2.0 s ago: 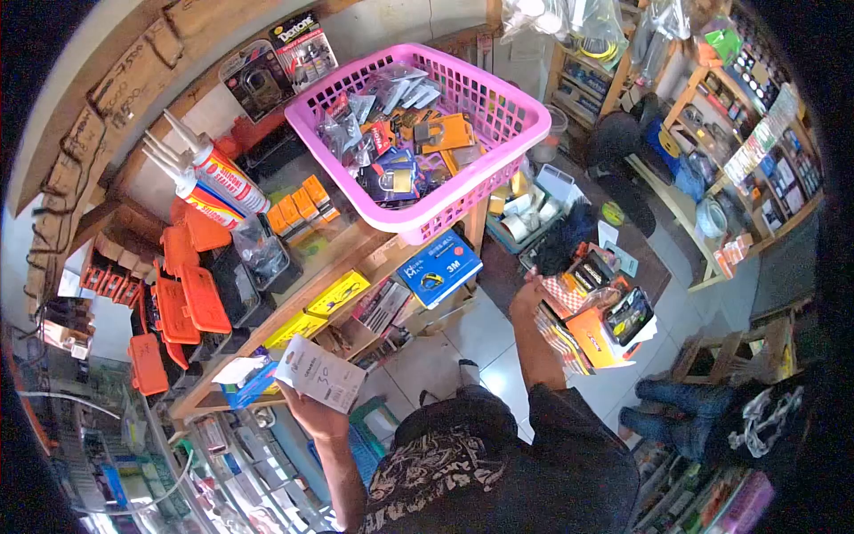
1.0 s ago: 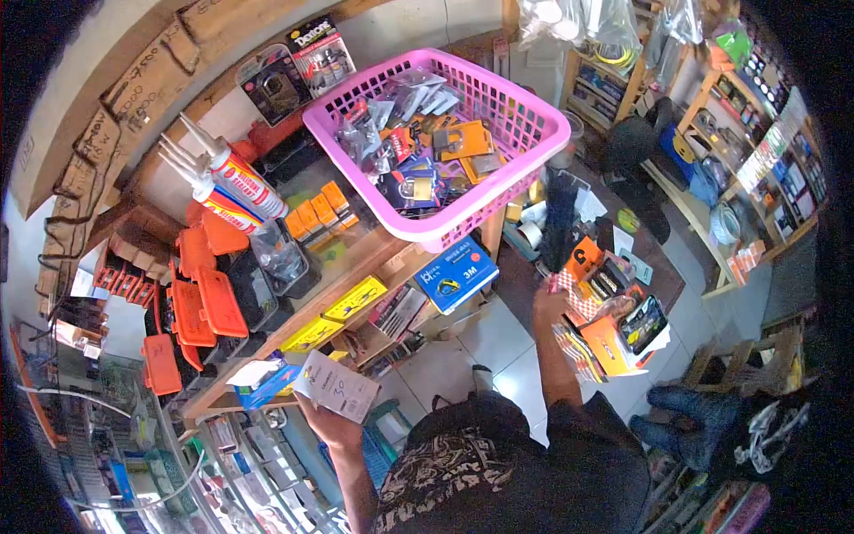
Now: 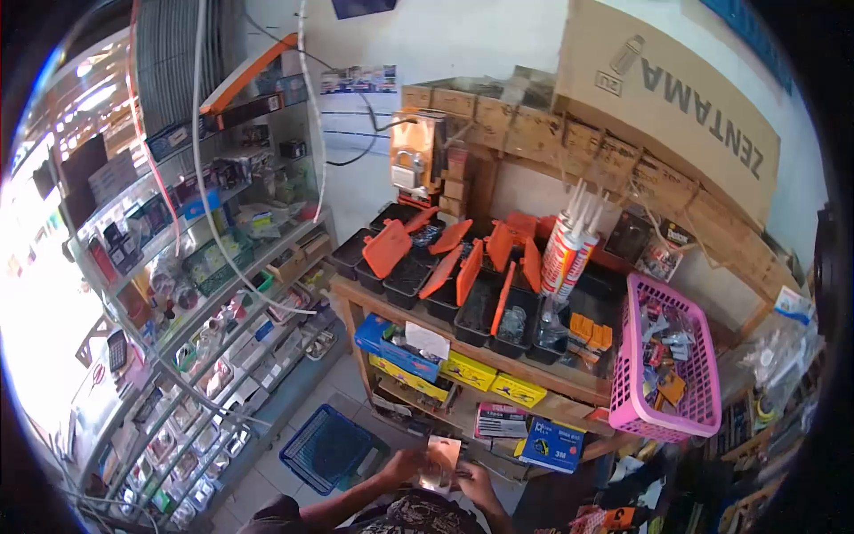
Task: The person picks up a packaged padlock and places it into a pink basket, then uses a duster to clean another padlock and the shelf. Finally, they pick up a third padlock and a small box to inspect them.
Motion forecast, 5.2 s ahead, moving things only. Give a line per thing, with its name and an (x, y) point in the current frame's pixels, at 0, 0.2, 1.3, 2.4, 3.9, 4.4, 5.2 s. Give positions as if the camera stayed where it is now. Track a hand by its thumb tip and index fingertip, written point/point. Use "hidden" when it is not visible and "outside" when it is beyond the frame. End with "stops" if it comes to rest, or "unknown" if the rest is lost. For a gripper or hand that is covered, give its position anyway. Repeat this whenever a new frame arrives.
padlock in orange blister pack: (439, 463) (431, 429) (361, 156) (413, 153) hidden hidden hidden
orange padlock blister packs: (671, 387) (671, 387) (671, 387) (671, 387) (671, 387) (677, 385) (686, 334)
left hand: (430, 464)/(434, 453) (417, 430)/(419, 428) (340, 139)/(346, 135) (395, 142)/(397, 142) (656, 398)/(664, 387) (663, 382)/(675, 376) (682, 330)/(681, 324)
right hand: (450, 474)/(449, 466) (442, 446)/(442, 439) (377, 162)/(378, 156) (425, 165)/(433, 160) (698, 414)/(689, 413) (676, 391)/(677, 393) (678, 381)/(680, 379)

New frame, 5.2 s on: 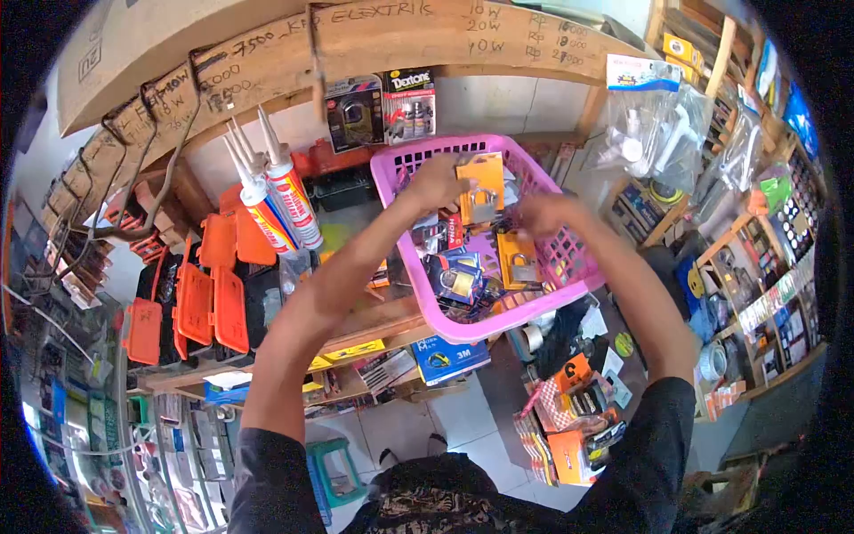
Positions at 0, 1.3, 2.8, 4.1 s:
orange padlock blister packs: (480, 188) (555, 259) (437, 420) (218, 436)
black feather duster: (560, 339) (560, 339) hidden (300, 368)
left hand: (475, 183)/(472, 175) (513, 218)/(505, 193) (443, 407)/(448, 399) (183, 443)/(197, 415)
right hand: (519, 234)/(522, 228) (599, 239)/(614, 235) (525, 385)/(521, 387) (366, 470)/(368, 471)

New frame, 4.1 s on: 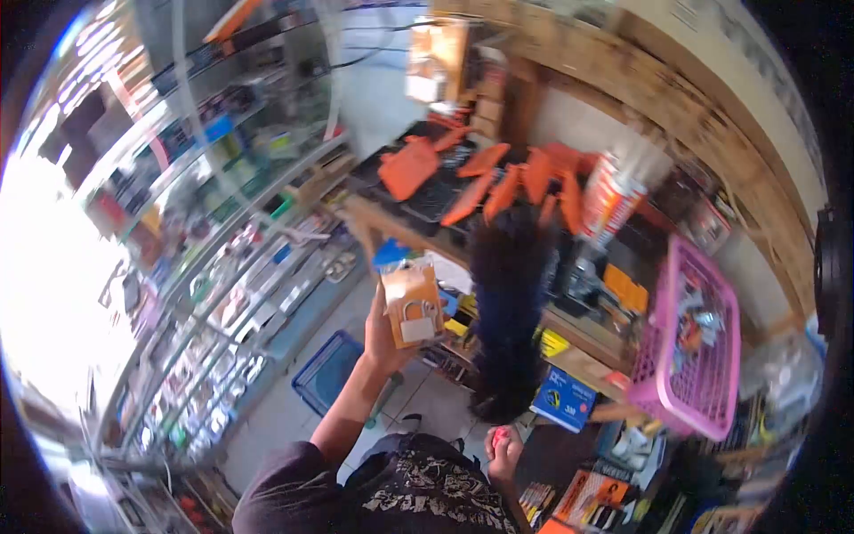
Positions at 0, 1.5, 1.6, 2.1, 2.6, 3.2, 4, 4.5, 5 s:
orange padlock blister packs: (412, 306) hidden hidden hidden hidden (322, 357) (286, 309) (260, 286) (291, 254)
black feather duster: (508, 318) (307, 303) (307, 288) (307, 290) (324, 306) (373, 316) (348, 318) (352, 328) (344, 336)
left hand: (380, 283)/(420, 275) (275, 285)/(297, 268) (279, 290)/(294, 274) (260, 293)/(285, 276) (314, 315)/(341, 315) (301, 316)/(341, 327) (254, 298)/(281, 282) (234, 286)/(258, 257) (270, 276)/(289, 252)
right hand: (502, 434)/(490, 435) (375, 384)/(372, 385) (369, 377)/(364, 376) (381, 377)/(375, 376) (423, 358)/(428, 361) (470, 358)/(469, 353) (424, 396)/(414, 397) (430, 409)/(421, 411) (436, 409)/(430, 414)

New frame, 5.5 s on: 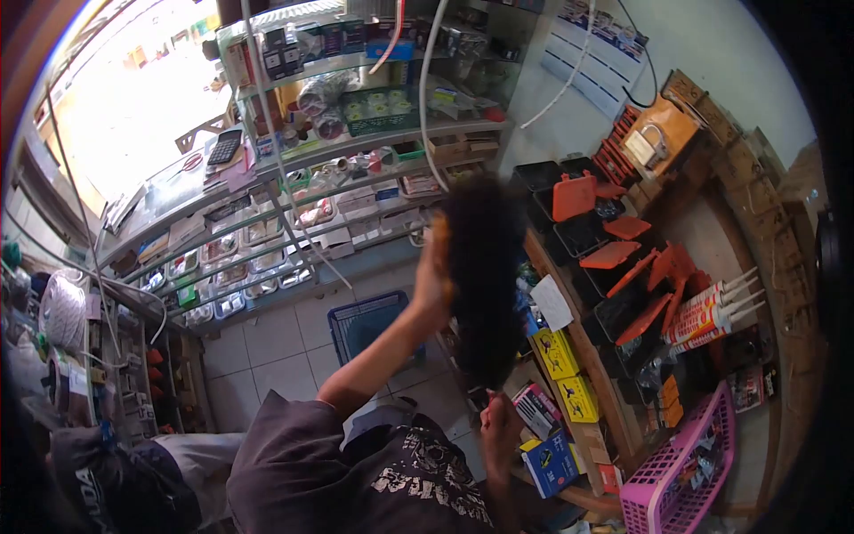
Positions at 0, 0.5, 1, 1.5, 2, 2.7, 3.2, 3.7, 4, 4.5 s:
orange padlock blister packs: (442, 247) (399, 251) (394, 257) (424, 295) (443, 274) (435, 277) (428, 257) (432, 243) (434, 245) (444, 271)
black feather duster: (484, 284) (448, 280) (442, 287) (458, 293) (429, 326) (468, 316) (455, 320) (443, 330) (455, 324) (476, 301)
left hand: (435, 230)/(463, 223) (376, 227)/(420, 218) (377, 231)/(416, 225) (418, 279)/(442, 287) (403, 270)/(424, 260) (409, 260)/(448, 258) (406, 245)/(442, 239) (404, 244)/(441, 241) (412, 245)/(446, 241) (432, 252)/(465, 252)
right hand: (498, 398)/(485, 409) (477, 396)/(463, 402) (481, 390)/(468, 392) (489, 398)/(477, 394) (478, 418)/(471, 412) (482, 412)/(477, 409) (475, 418)/(470, 415) (482, 420)/(474, 423) (486, 419)/(479, 426) (492, 398)/(486, 397)

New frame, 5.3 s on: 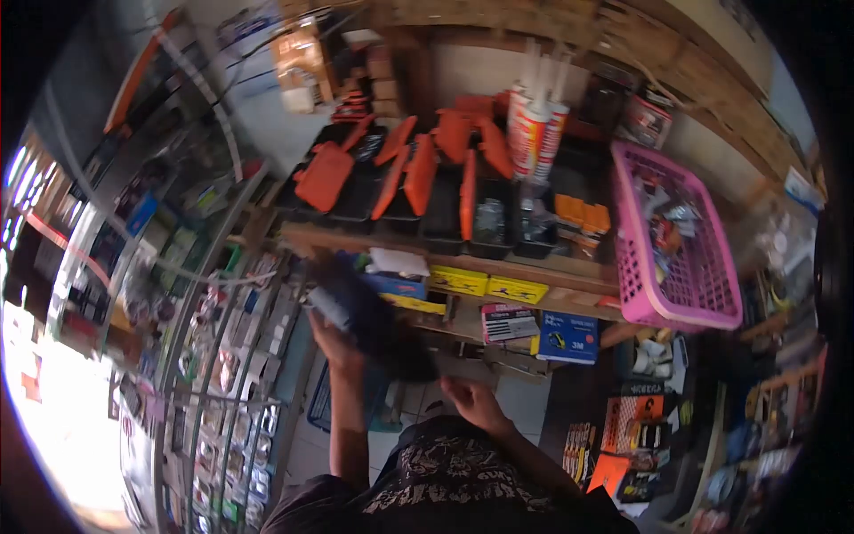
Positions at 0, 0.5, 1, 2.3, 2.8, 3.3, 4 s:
orange padlock blister packs: (328, 307) (351, 303) (354, 303) (431, 365) (360, 250) (238, 108) (269, 88)
black feather duster: (374, 320) (673, 321) (669, 377) hidden hidden hidden hidden
left hand: (311, 309)/(337, 290) (323, 298)/(341, 282) (325, 297)/(344, 279) (418, 352)/(436, 350) (342, 279)/(350, 273) (211, 129)/(226, 115) (244, 120)/(257, 113)
right hand: (448, 385)/(446, 378) (594, 407)/(584, 401) (632, 402)/(620, 405) (432, 389)/(431, 360) (378, 287)/(366, 259) (232, 133)/(232, 104) (269, 115)/(275, 105)

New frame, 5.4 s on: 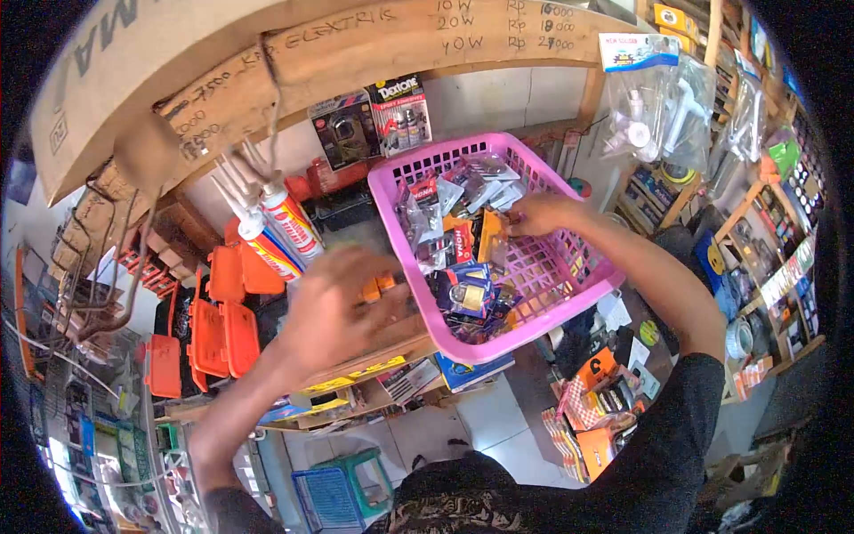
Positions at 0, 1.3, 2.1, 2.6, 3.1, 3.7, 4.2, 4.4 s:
small padlock in orange blister pack: (491, 236) (539, 233) (424, 228) (352, 396) (413, 444) (406, 453) (361, 437) (360, 422)
black feather duster: hidden hidden hidden hidden (576, 340) (573, 332) (609, 330) (560, 345)
left hand: (395, 293)/(391, 270) (443, 245)/(446, 229) (434, 240)/(432, 216) (339, 401)/(353, 388) (377, 437)/(417, 426) (374, 448)/(406, 433) (335, 437)/(358, 420) (331, 422)/(354, 402)
right hand: (507, 237)/(518, 227) (549, 231)/(554, 228) (481, 215)/(476, 218) (627, 370)/(599, 367) (546, 395)/(551, 390) (552, 377)/(548, 379) (562, 395)/(548, 402) (516, 434)/(517, 437)

